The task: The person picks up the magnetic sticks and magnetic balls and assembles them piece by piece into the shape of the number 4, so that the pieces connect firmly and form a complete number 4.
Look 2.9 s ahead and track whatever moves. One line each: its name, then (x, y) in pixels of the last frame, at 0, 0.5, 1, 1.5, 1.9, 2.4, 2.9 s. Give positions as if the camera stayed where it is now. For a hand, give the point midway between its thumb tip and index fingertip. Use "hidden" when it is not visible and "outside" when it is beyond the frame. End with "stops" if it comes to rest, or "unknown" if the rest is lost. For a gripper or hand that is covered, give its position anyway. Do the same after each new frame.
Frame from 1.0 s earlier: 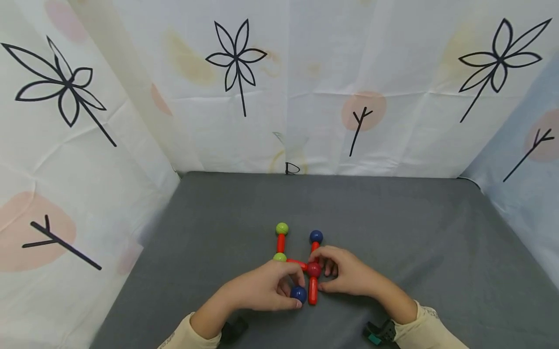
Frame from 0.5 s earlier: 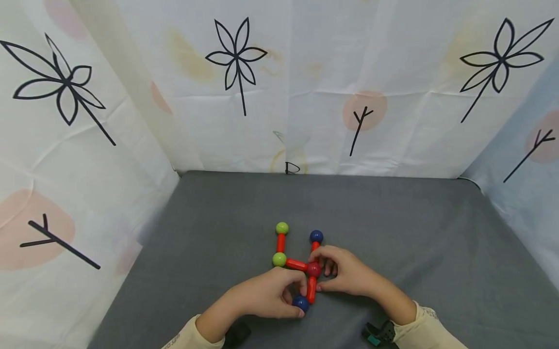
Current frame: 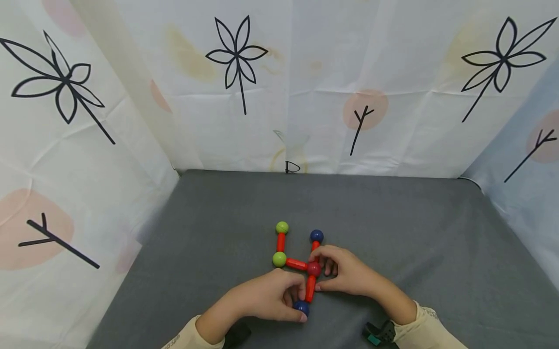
blue magnetic ball: (301, 309) (307, 312) (306, 308) (306, 304) (308, 301) stops
left hand: (302, 315) (305, 316) (304, 312) (306, 308) (306, 300) (281, 261) (282, 259)

